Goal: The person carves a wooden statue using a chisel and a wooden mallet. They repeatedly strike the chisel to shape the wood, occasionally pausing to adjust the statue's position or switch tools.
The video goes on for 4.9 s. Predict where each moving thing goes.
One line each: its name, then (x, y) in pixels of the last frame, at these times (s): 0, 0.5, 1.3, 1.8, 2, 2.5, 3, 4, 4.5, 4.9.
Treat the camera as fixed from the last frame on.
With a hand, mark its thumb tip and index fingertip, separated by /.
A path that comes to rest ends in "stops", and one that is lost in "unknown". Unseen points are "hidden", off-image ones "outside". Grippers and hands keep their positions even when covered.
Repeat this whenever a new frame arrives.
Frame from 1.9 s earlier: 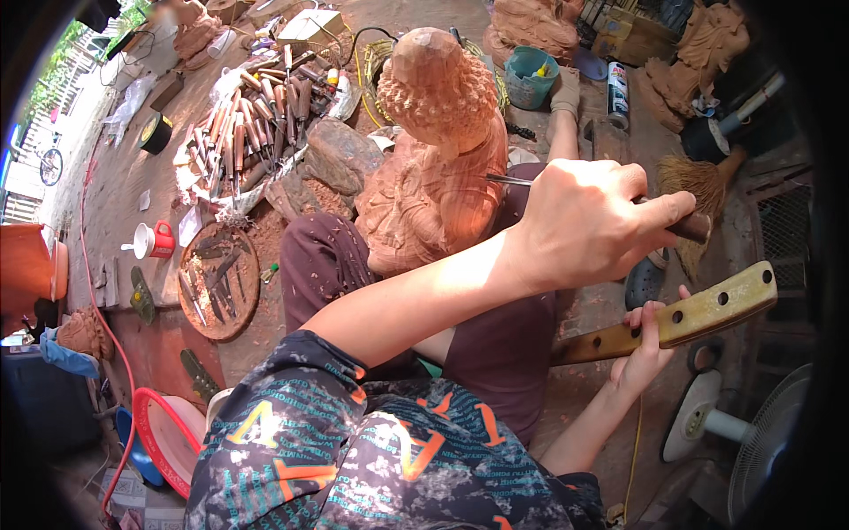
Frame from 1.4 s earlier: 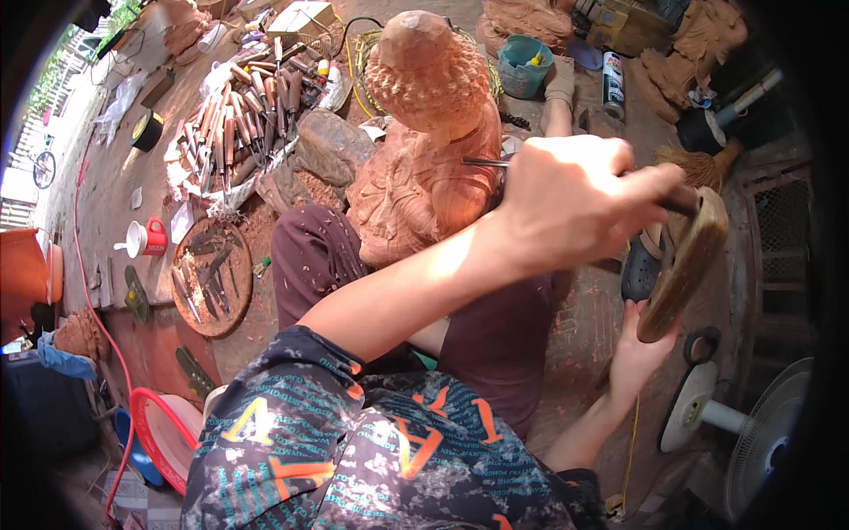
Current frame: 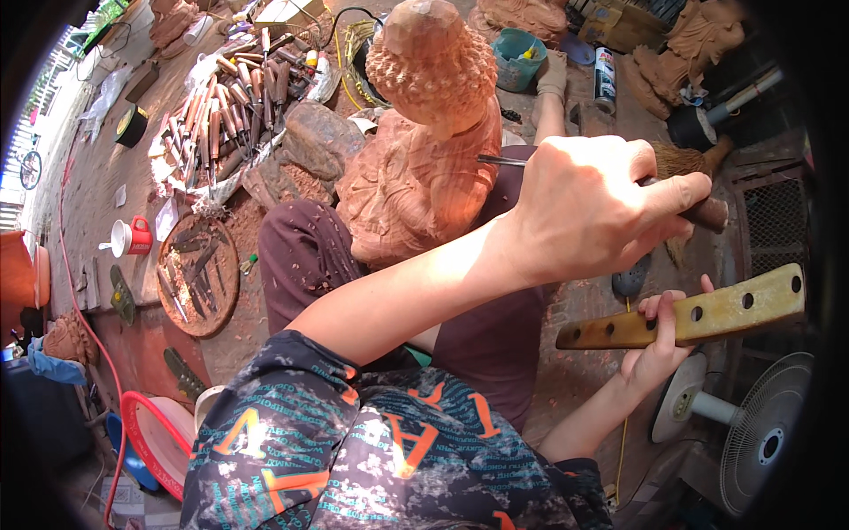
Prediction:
flat wooden mallet with holes: (687, 318) (682, 269) (687, 264) (685, 261) (672, 294) (605, 304) (629, 296) (621, 270) (614, 279) (549, 296)
narrow chisel with dark brown handle: (604, 185) (586, 172) (591, 170) (597, 172) (564, 225) (560, 233) (576, 188) (576, 174) (558, 224) (495, 262)
left hand: (673, 229)/(700, 188) (652, 210)/(669, 165) (661, 219)/(690, 169) (664, 211)/(689, 162) (626, 250)/(658, 211) (598, 281)/(615, 252) (620, 226)/(643, 193) (627, 199)/(643, 167) (605, 254)/(631, 223) (538, 282)/(550, 202)
right hand: (666, 293)/(701, 275) (637, 288)/(675, 266) (649, 283)/(686, 263) (635, 277)/(671, 253) (613, 294)/(640, 277) (560, 321)/(576, 311) (586, 302)/(613, 280) (582, 286)/(607, 264) (574, 292)/(594, 279) (523, 321)/(543, 300)

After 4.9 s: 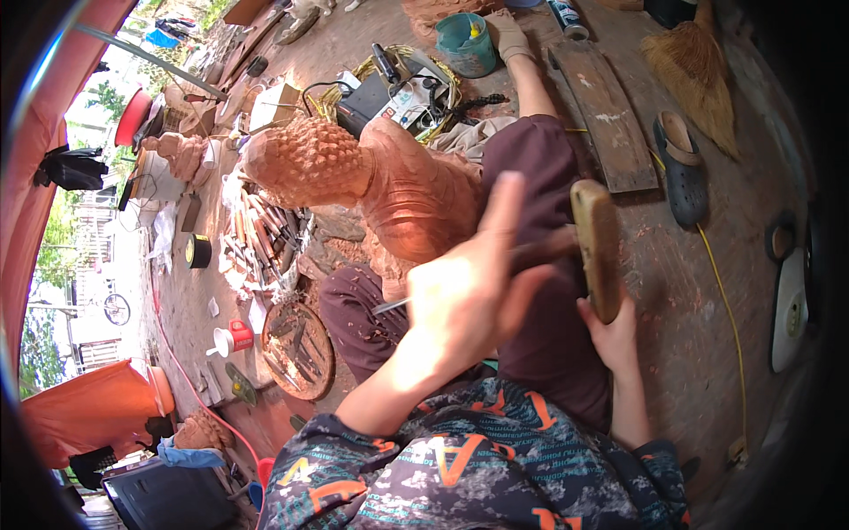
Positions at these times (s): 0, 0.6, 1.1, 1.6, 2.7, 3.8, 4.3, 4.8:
flat wooden mallet with holes: (600, 265) (586, 266) (636, 245) (653, 230) (665, 229) (626, 225) (671, 208) (602, 274)
narrow chisel with dark brown handle: (478, 273) (469, 301) (527, 198) (520, 179) (516, 176) (486, 173) (522, 174) (466, 280)
left hand: (540, 271)/(506, 190) (516, 310)/(519, 265) (580, 218)/(590, 173) (577, 187)/(578, 143) (575, 180)/(575, 138) (550, 176)/(554, 131) (578, 179)/(586, 133) (531, 279)/(508, 199)
right hand: (580, 301)/(596, 271) (577, 306)/(591, 273) (605, 283)/(621, 247) (619, 262)/(634, 225) (628, 263)/(641, 231) (623, 259)/(644, 222) (630, 247)/(653, 207) (580, 327)/(596, 289)

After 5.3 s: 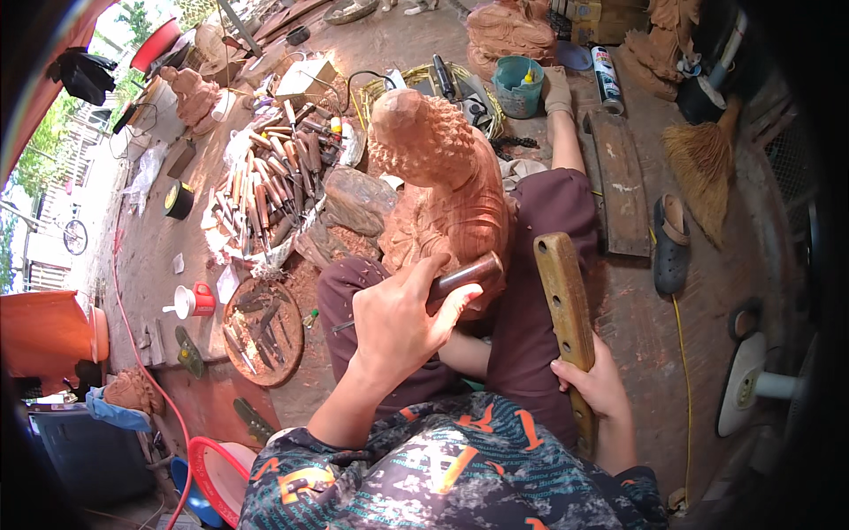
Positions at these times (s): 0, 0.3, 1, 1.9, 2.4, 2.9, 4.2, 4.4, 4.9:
flat wooden mallet with holes: (570, 331) (569, 328) (574, 326) (558, 322) (575, 325) (589, 315) (594, 310) (593, 312) (572, 317)
narrow chisel with dark brown handle: (419, 295) (426, 298) (422, 298) (285, 248) (251, 187) hidden hidden hidden hidden
wide chisel with orange-brown handle: hidden hidden hidden hidden hidden hidden hidden (280, 192) (283, 231)
left hand: (473, 291)/(446, 260) (475, 299)/(452, 261) (467, 305)/(449, 266) (298, 234)/(293, 209) (279, 196)/(268, 179) (289, 212)/(277, 190) (287, 200)/(287, 199) (296, 206)/(288, 198) (277, 225)/(288, 208)
right hand: (552, 366)/(561, 325) (550, 363)/(561, 322) (552, 358)/(561, 324) (546, 362)/(554, 333) (558, 361)/(565, 329) (570, 357)/(577, 335) (576, 351)/(583, 330) (573, 353)/(580, 334) (557, 357)/(559, 332)

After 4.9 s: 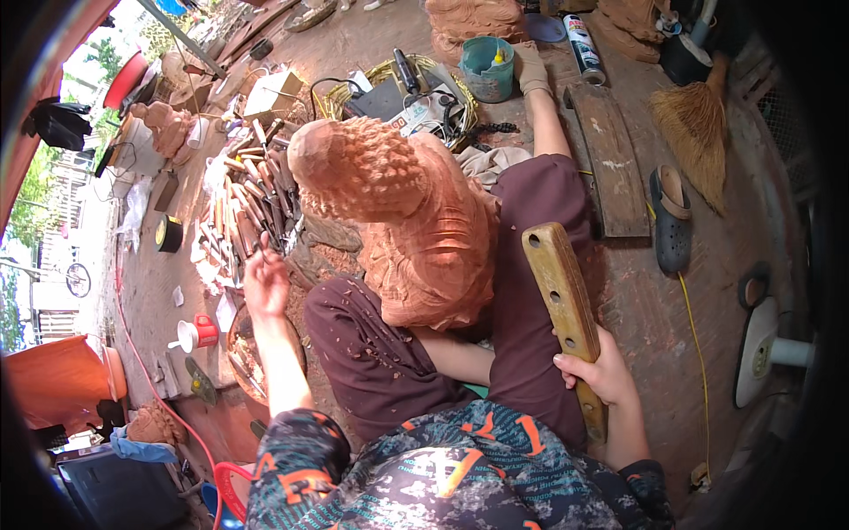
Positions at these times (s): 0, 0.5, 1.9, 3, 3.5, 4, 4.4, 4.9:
flat wooden mallet with holes: (568, 315) (622, 247) (625, 205) (661, 232) (658, 233) (675, 255) (679, 271) (673, 288)
wide chisel with orange-brown handle: (265, 258) (593, 212) (533, 160) (544, 177) (548, 178) (563, 183) (570, 197) (580, 238)
left hand: (258, 254)/(267, 234) (639, 242)/(661, 183) (604, 157)/(589, 123) (620, 186)/(614, 148) (614, 186)/(607, 150) (631, 204)/(628, 161) (637, 227)/(636, 194) (649, 284)/(666, 239)
right hand: (554, 360)/(555, 332) (605, 255)/(603, 239) (599, 245)/(611, 220) (622, 255)/(642, 214) (618, 263)/(636, 228) (625, 272)/(653, 236) (627, 287)/(656, 252) (621, 302)/(649, 271)

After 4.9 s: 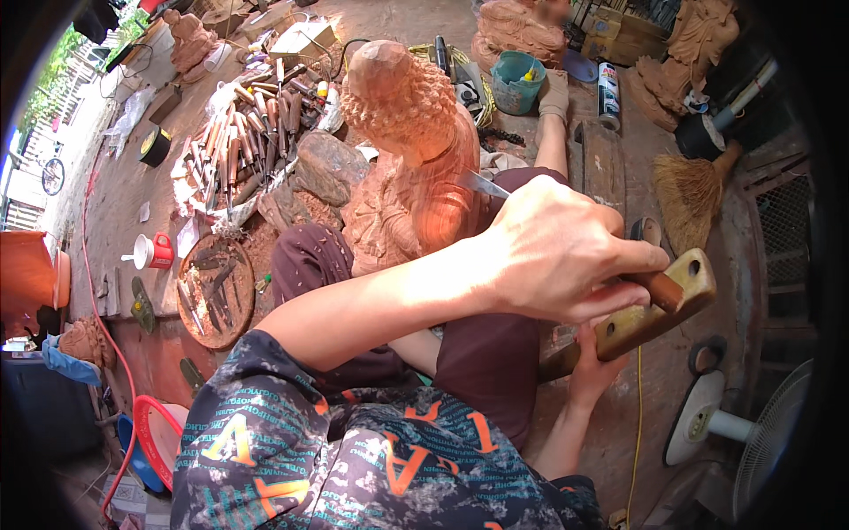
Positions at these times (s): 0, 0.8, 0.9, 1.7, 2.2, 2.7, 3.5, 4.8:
flat wooden mallet with holes: (637, 321) (645, 346) (641, 341) (649, 365) (635, 359) (655, 355) (655, 337) (622, 430)
wide chisel with orange-brown handle: (574, 236) (571, 236) (569, 235) (571, 248) (559, 254) (539, 278) (543, 289) (531, 284)
left hand: (629, 292)/(652, 256) (620, 294)/(640, 259) (619, 297)/(639, 262) (616, 321)/(639, 280) (614, 329)/(638, 286) (574, 362)/(600, 308) (589, 357)/(605, 335) (572, 347)/(567, 328)
right hand: (585, 321)/(616, 301) (595, 330)/(628, 317) (594, 331)/(626, 320) (606, 336)/(646, 328) (589, 335)/(627, 329) (585, 341)/(621, 330) (577, 359)/(605, 338) (567, 392)/(597, 384)

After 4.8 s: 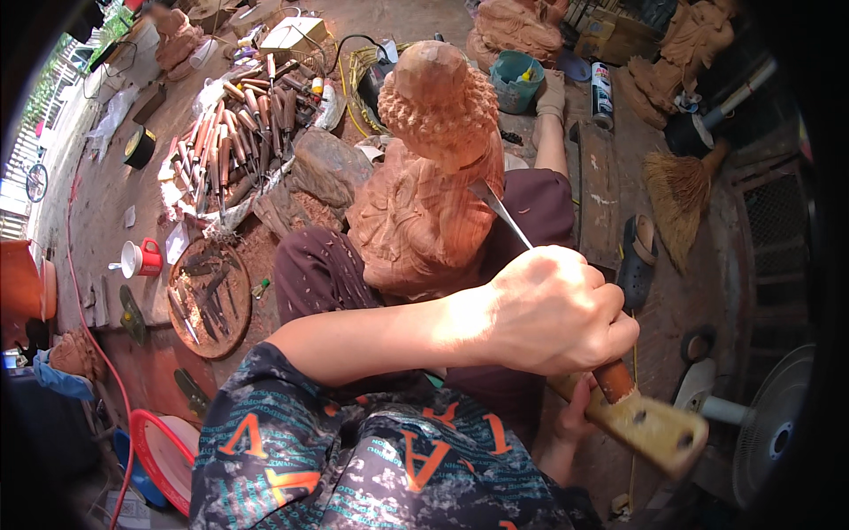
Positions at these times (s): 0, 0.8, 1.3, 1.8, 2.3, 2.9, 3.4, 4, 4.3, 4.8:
flat wooden mallet with holes: (630, 417) (631, 438) (610, 442) (618, 437) (599, 458) (602, 467) (556, 464) (639, 327) (632, 305) (636, 282)
wide chisel with orange-brown handle: (552, 286) (544, 299) (541, 297) (534, 299) (523, 308) (513, 311) (502, 313) (579, 243) (579, 211) (569, 194)
left hand: (591, 344)/(587, 326) (582, 363)/(575, 350) (579, 363)/(571, 348) (568, 375)/(552, 355) (558, 383)/(541, 366) (563, 380)/(539, 372) (548, 381)/(537, 367) (621, 311)/(659, 281) (620, 260)/(654, 227) (613, 235)/(636, 204)
right hand: (578, 385)/(604, 375) (567, 380)/(601, 378) (562, 409)/(601, 390) (564, 400)/(593, 383) (555, 388)/(583, 393) (561, 395)/(592, 399) (556, 382)/(575, 394) (587, 343)/(608, 325) (605, 318)/(614, 289) (611, 293)/(621, 264)

